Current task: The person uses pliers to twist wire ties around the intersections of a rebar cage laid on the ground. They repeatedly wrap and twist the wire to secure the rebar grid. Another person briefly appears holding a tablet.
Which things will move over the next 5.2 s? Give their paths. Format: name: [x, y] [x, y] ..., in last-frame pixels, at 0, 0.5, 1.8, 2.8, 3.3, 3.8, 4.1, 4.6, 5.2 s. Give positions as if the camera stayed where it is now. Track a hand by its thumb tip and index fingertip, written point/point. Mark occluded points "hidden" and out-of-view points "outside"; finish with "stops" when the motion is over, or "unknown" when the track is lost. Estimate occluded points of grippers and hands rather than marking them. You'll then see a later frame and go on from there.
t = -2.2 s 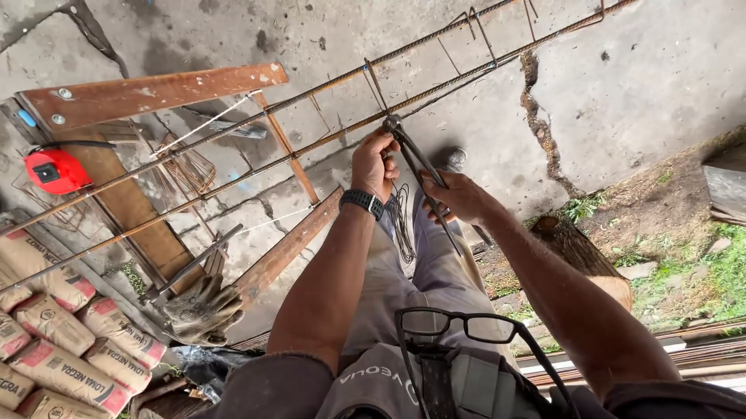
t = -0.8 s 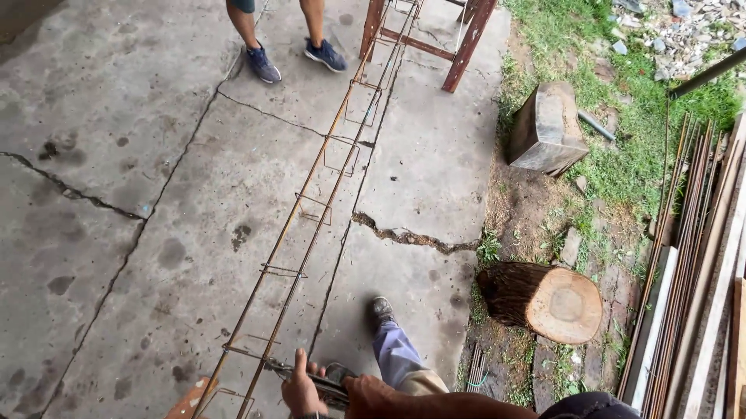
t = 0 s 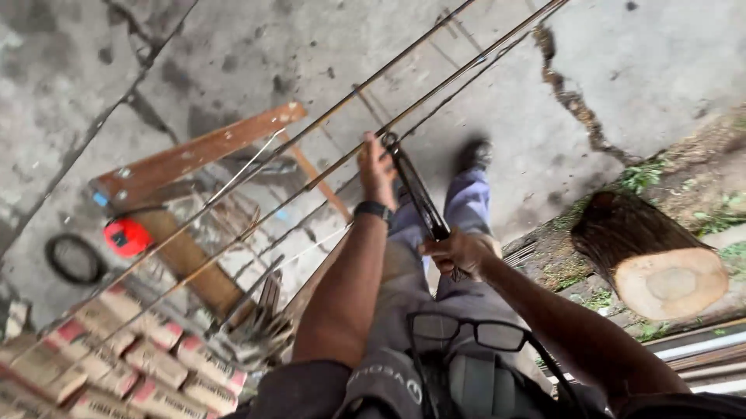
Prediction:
long steel pincer pliers: [416, 192] [420, 183] [415, 191] [415, 180] [409, 177] [421, 186] [431, 182] [423, 194] [460, 169]
folded bundle of tie wire: [394, 186] hidden [408, 190] hidden hidden hidden [462, 209] [449, 246] [437, 250]
left hand: [365, 135]/[371, 139] [379, 110]/[392, 114] [445, 178]/[433, 192] [445, 194]/[434, 194] [447, 169]/[421, 187] [432, 175]/[431, 196] [463, 171]/[449, 184] [428, 210]/[427, 204] [429, 229]/[444, 211]
right hand: [417, 250]/[432, 255] [426, 235]/[442, 239] [420, 256]/[423, 256] [431, 249]/[442, 249] [434, 257]/[436, 262] [433, 252]/[444, 260] [453, 240]/[479, 228] [442, 227]/[446, 236] [481, 226]/[495, 243]

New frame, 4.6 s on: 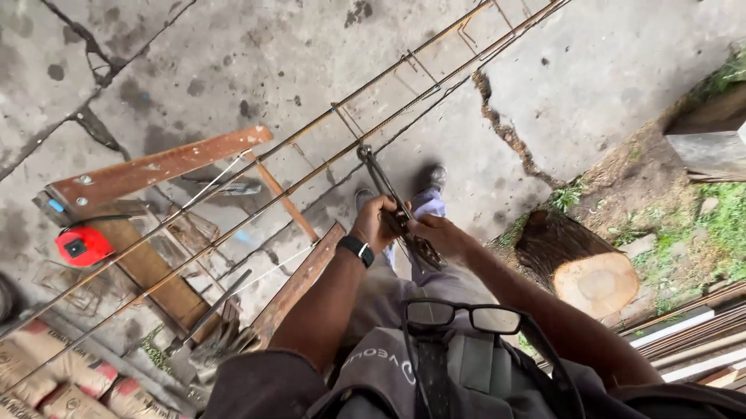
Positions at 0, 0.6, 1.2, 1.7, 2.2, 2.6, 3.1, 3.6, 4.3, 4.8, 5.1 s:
long steel pincer pliers: [389, 194] [420, 173] [415, 161] [396, 190] [403, 162] [462, 126] [518, 54] [497, 47] [452, 54] [447, 48] [449, 48]
folded bundle of tie wire: [414, 240] [403, 245] hidden hidden hidden hidden [474, 219] hidden hidden hidden hidden
left hand: [395, 208]/[394, 203] [396, 225]/[408, 209] [407, 230]/[422, 225] [318, 168]/[325, 157] [320, 164]/[327, 161] [427, 206]/[425, 220] [498, 147]/[500, 165] [434, 167]/[440, 168] [426, 111]/[425, 99] [436, 91]/[432, 81] [437, 91]/[433, 81]
right hand: [407, 223]/[410, 234] [440, 221]/[452, 237] [418, 179]/[410, 182] [407, 201]/[411, 207] [418, 196]/[423, 199] [443, 156]/[444, 162] [507, 93]/[509, 102] [489, 72]/[490, 73] [439, 83]/[446, 78] [428, 78]/[439, 76] [438, 71]/[445, 74]

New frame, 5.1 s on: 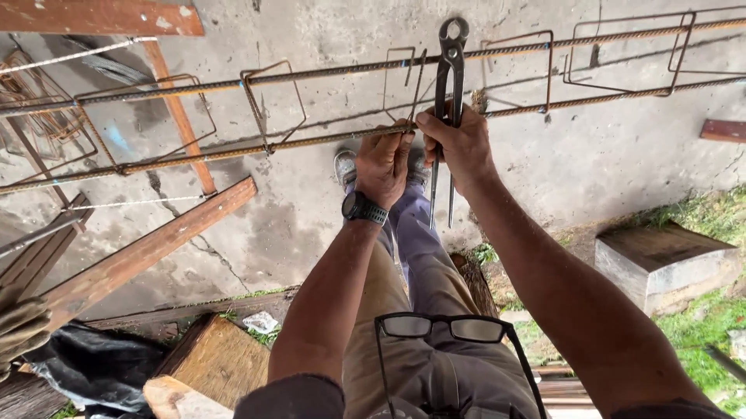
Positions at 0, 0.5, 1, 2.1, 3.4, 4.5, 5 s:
long steel pincer pliers: [449, 93] [463, 88] [433, 127] [441, 112] [451, 104] [440, 111] [425, 111]
left hand: [408, 134]/[409, 119] [410, 134]/[408, 126] [407, 135]/[407, 129] [412, 137]/[406, 126] [409, 141]/[407, 127] [409, 139]/[408, 127] [408, 158]/[395, 135]
right hand: [419, 116]/[427, 122] [442, 96]/[432, 92] [410, 157]/[425, 154] [424, 142]/[427, 139] [433, 77]/[413, 97] [407, 133]/[417, 126] [400, 130]/[413, 125]

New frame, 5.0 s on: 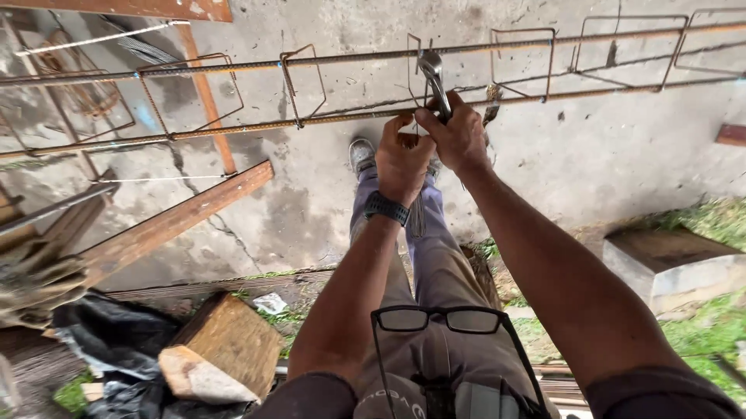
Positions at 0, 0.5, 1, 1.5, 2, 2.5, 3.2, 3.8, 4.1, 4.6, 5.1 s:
long steel pincer pliers: [439, 95] [439, 91] [428, 94] [434, 93] [507, 133] [437, 208] [418, 190] [411, 183] [410, 187] [420, 201] [404, 188]
folded bundle of tie wire: hidden hidden [409, 191] [426, 198] [419, 202] [409, 197] [402, 201] [411, 163] [410, 158] [419, 183] [413, 165]
left hand: [421, 139]/[410, 118] [433, 132]/[425, 123] [422, 121]/[430, 136] [417, 143]/[424, 126] [426, 141]/[423, 131] [418, 138]/[414, 139] [415, 141]/[411, 141] [455, 169]/[405, 160] [444, 160]/[424, 170] [448, 158]/[432, 178] [442, 188]/[424, 183]
right hand: [415, 112]/[427, 109] [418, 113]/[425, 110] [414, 116]/[419, 112] [418, 114]/[425, 112] [490, 175]/[486, 183] [445, 246]/[439, 230] [422, 222]/[410, 207] [401, 218]/[405, 217] [404, 232]/[411, 225] [384, 265]/[400, 272] [381, 260]/[384, 252]

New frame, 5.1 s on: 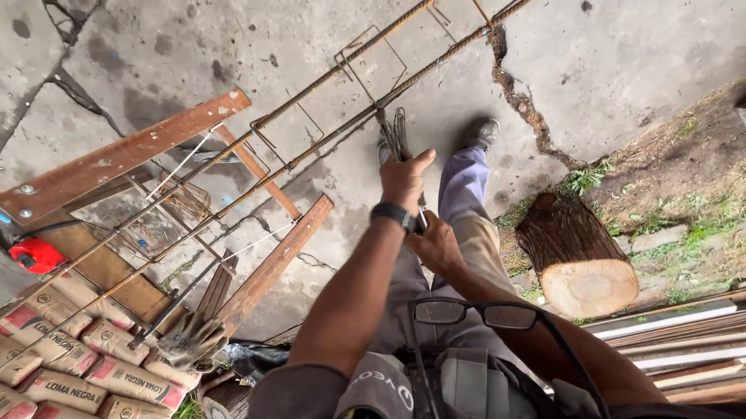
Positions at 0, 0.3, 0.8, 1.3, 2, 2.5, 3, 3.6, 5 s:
long steel pincer pliers: [402, 169] [397, 180] [399, 172] [391, 175] [421, 185] [505, 190] [620, 211] [610, 180] [727, 181]
folded bundle of tie wire: [399, 145] [389, 155] [386, 156] [385, 162] [405, 165] [420, 176] [436, 201] [462, 234] [493, 220]
left hand: [433, 153]/[418, 156] [411, 170]/[395, 173] [429, 155]/[400, 162] [410, 164]/[397, 179] [442, 172]/[437, 177] [438, 188]/[442, 182] [458, 220]/[456, 211] [488, 257]/[484, 245] [488, 246]/[475, 242]
right hand: [411, 240]/[414, 232] [391, 248]/[396, 249] [403, 239]/[408, 229] [393, 235]/[405, 242] [413, 248]/[435, 252] [495, 275]/[507, 276] [569, 215]/[556, 220] [525, 195]/[523, 180] [626, 182]/[614, 193]

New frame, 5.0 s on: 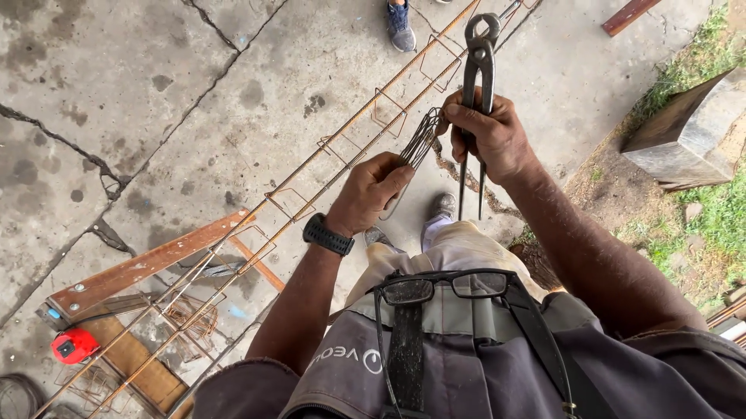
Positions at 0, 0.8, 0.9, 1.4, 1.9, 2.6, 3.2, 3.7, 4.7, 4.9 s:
long steel pincer pliers: [477, 93] [486, 100] [486, 98] [476, 98] [435, 161] [476, 133] [504, 109] [498, 116] [493, 88] [484, 80]
folded bundle of tie wire: [413, 157] [413, 151] [410, 151] [409, 148] [385, 132] [371, 129] [353, 148] [369, 169] [346, 152] [332, 151]
left hand: [414, 170]/[411, 178] [412, 183]/[394, 177] [410, 186]/[390, 171] [400, 177]/[399, 187] [406, 177]/[397, 174] [389, 166]/[372, 171] [362, 181]/[341, 185] [384, 133]/[379, 151] [344, 108]/[348, 130] [334, 113]/[334, 133]
right hand: [446, 106]/[448, 115] [456, 106]/[454, 114] [456, 104]/[458, 114] [447, 96]/[444, 107] [407, 170]/[409, 174] [458, 133]/[454, 140] [473, 118]/[490, 143] [467, 126]/[484, 147] [472, 81]/[454, 114] [462, 79]/[470, 112]

